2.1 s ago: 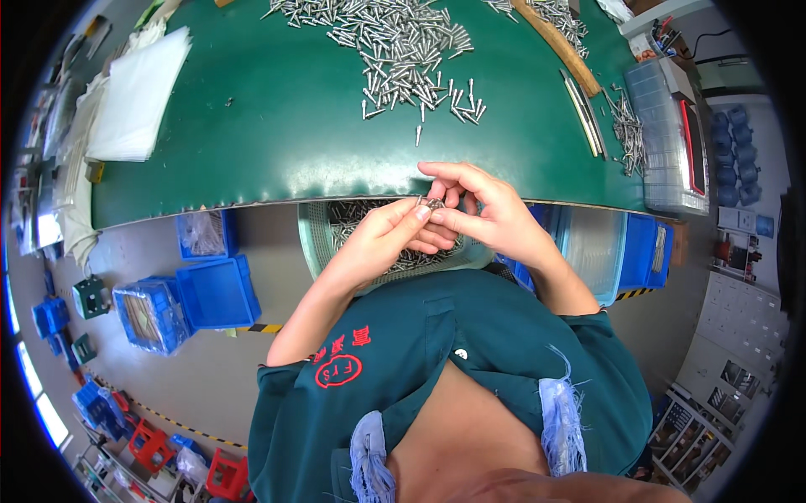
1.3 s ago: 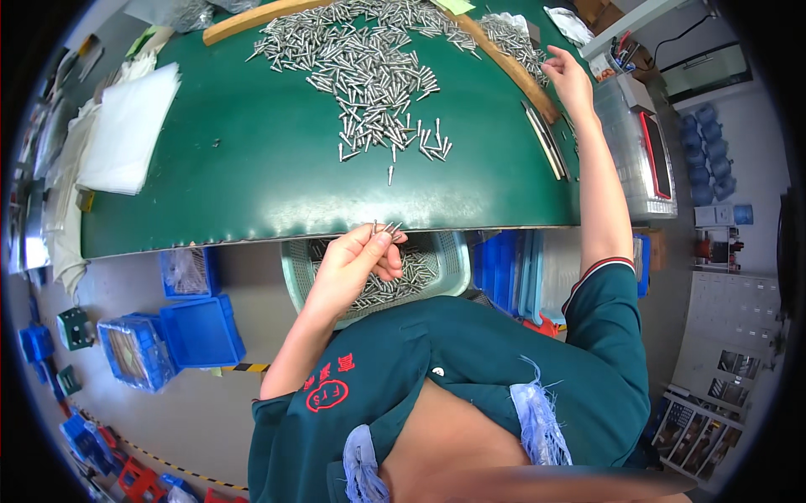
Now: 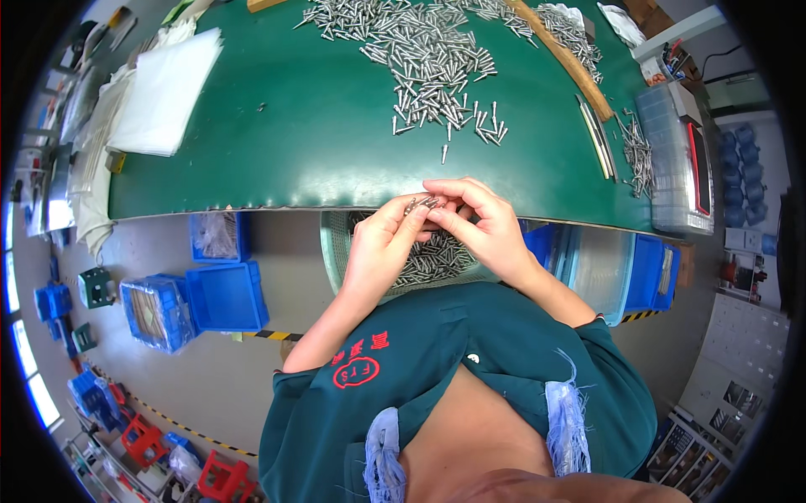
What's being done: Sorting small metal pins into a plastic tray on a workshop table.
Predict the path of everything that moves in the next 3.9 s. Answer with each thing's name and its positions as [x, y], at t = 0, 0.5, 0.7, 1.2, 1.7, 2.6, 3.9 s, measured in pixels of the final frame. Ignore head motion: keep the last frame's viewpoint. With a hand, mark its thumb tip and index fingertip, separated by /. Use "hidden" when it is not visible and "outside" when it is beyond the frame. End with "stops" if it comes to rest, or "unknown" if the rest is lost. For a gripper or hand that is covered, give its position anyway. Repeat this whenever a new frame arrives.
bunch of metal pins: [422, 205] [427, 213] [423, 218] [427, 220] [436, 244] hidden hidden
left hand: [422, 207]/[431, 192] [423, 220]/[426, 200] [418, 227]/[422, 208] [418, 228]/[422, 203] [382, 191]/[388, 166] [426, 177]/[431, 159] [422, 216]/[430, 213]
right hand: [436, 215]/[427, 184] [431, 221]/[424, 204] [429, 225]/[422, 211] [440, 209]/[424, 209] [426, 248]/[416, 241] [450, 176]/[445, 157] [436, 191]/[436, 176]

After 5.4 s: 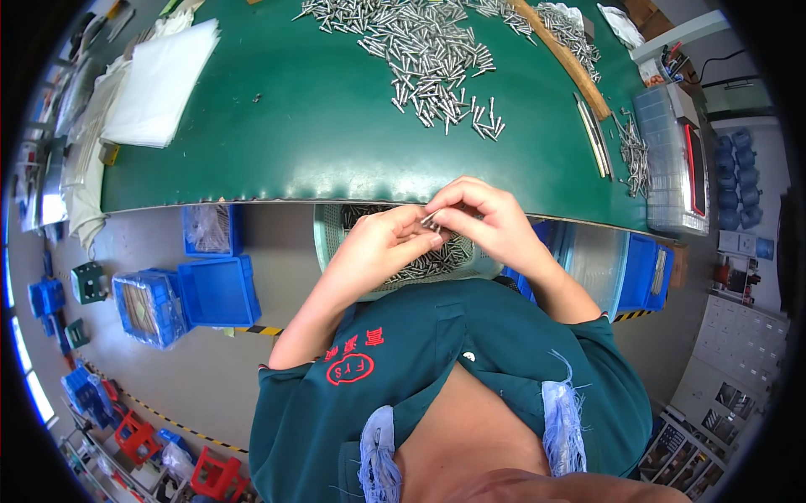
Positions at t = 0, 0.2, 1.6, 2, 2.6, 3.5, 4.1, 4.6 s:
bunch of metal pins: [431, 221] [459, 202] hidden hidden hidden hidden hidden hidden
large pile of metal pins: [423, 50] [423, 50] [423, 50] [423, 50] [423, 50] [449, 55] [462, 41] [462, 41]
left hand: [431, 233]/[435, 225] [424, 231]/[432, 216] outside [210, 167]/[206, 142] [344, 5]/outside [440, 55]/[445, 16] outside outside
right hand: [441, 215]/[431, 209] [461, 187]/[442, 188] [497, 193]/[475, 179] [525, 71]/[512, 58] [515, 61]/[523, 37] [459, 123]/[477, 54] [455, 114]/[476, 49] [455, 99]/[480, 35]

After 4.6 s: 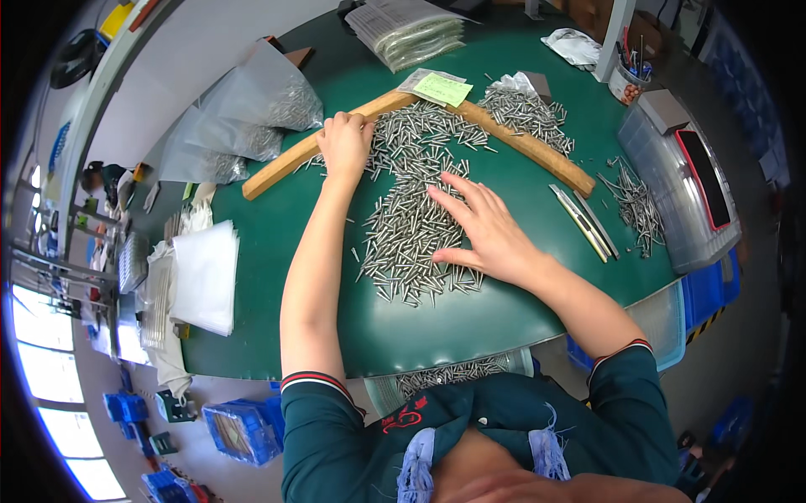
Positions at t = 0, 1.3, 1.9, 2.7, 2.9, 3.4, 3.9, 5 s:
green and white paper slips: [436, 87] [436, 87] [436, 87] [436, 87] [436, 87] [436, 87] [431, 87] [405, 90]
left hand: [369, 127]/[363, 125] [320, 292]/[314, 268] [302, 284]/[287, 252] [355, 160]/[345, 137] [355, 150]/[350, 132] [373, 148]/[366, 138] [332, 160]/[324, 141] [316, 163]/[304, 146]
right hand: [437, 257]/[433, 188] [637, 182]/[635, 175] [509, 221]/[503, 186] [482, 220]/[477, 180] [485, 219]/[480, 178] [484, 216]/[481, 177] [454, 116]/[451, 87] [423, 81]/[424, 88]

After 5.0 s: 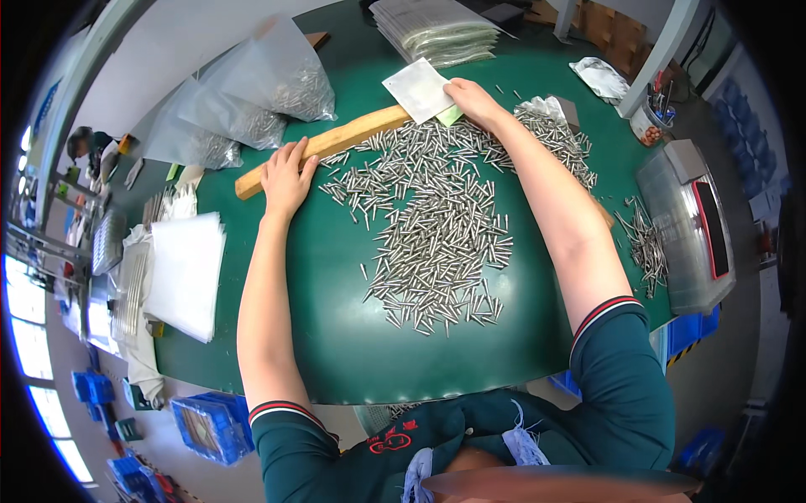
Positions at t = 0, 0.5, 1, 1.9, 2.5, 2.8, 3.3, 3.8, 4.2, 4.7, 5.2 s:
wooden stick: [327, 142] [331, 162] [334, 160] [347, 154] stops
green and white paper slips: [423, 93] [426, 101] [395, 122] stops
left hand: [315, 159]/[304, 139] [315, 181]/[306, 161] [312, 179]/[304, 164] [317, 178]/[306, 161] [283, 255]/[273, 226] [267, 385]/[251, 364] [283, 391]/[271, 372] [276, 413]/[270, 401] [328, 390]/[317, 376] [281, 382]/[275, 374] [254, 298]/[229, 274]
right hand: [443, 86]/[441, 94] [447, 93]/[446, 97] [427, 98]/[428, 91] [506, 89]/[502, 84] [566, 155]/[564, 147] [553, 165]/[555, 162] [586, 146]/[588, 146] [590, 223]/[582, 205] [530, 379]/[534, 381] [509, 357]/[508, 326] [537, 381]/[539, 352]

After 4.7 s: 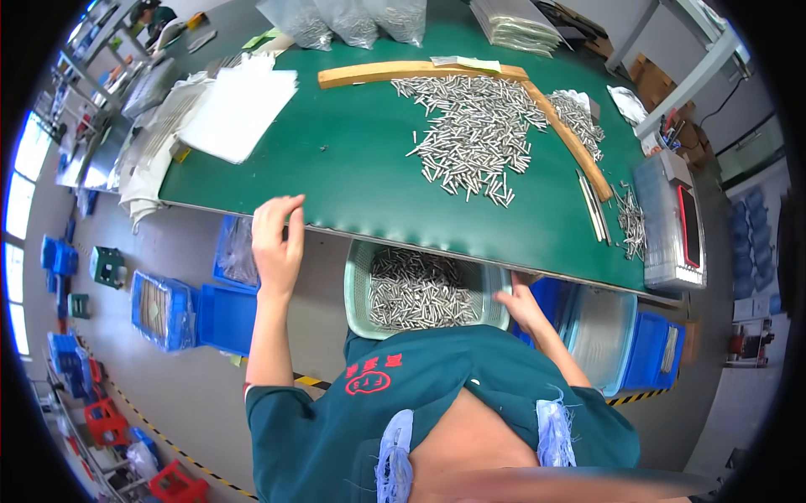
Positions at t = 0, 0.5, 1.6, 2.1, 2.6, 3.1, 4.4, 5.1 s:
left hand: [299, 211]/[299, 200] [298, 146]/[290, 115] [457, 206]/[460, 180] [479, 128]/[479, 127] [476, 132]/[480, 131] [455, 129]/[454, 128] [402, 198]/[404, 177] [397, 218]/[395, 210]
right hand: [493, 296]/[497, 273] [521, 310]/[525, 291] [467, 220]/[467, 204] [461, 222]/[464, 204] [460, 221]/[461, 204] [459, 220]/[459, 203] [545, 175]/[546, 176] [516, 225]/[513, 213]

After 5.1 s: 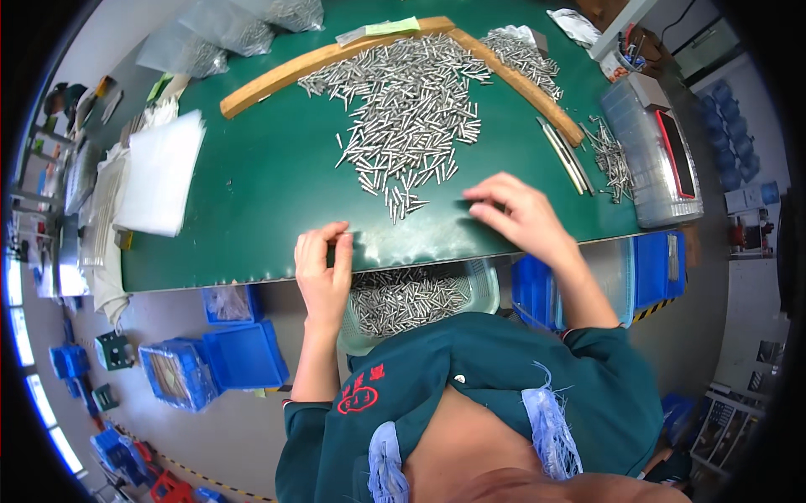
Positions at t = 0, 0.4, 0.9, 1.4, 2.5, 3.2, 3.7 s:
bunch of metal pins: [403, 202] [405, 202] [412, 221] [416, 227] [418, 234] [419, 239] [427, 238]
left hand: [349, 236]/[343, 227] [400, 230]/[396, 216] [403, 238]/[401, 219] [396, 232]/[398, 221] [395, 238]/[404, 229] [413, 251]/[405, 235] [411, 256]/[409, 245]
right hand: [480, 204]/[474, 190] [431, 221]/[427, 206] [427, 234]/[430, 219] [430, 235]/[429, 219] [429, 239]/[426, 221] [434, 249]/[424, 225] [435, 251]/[425, 223]

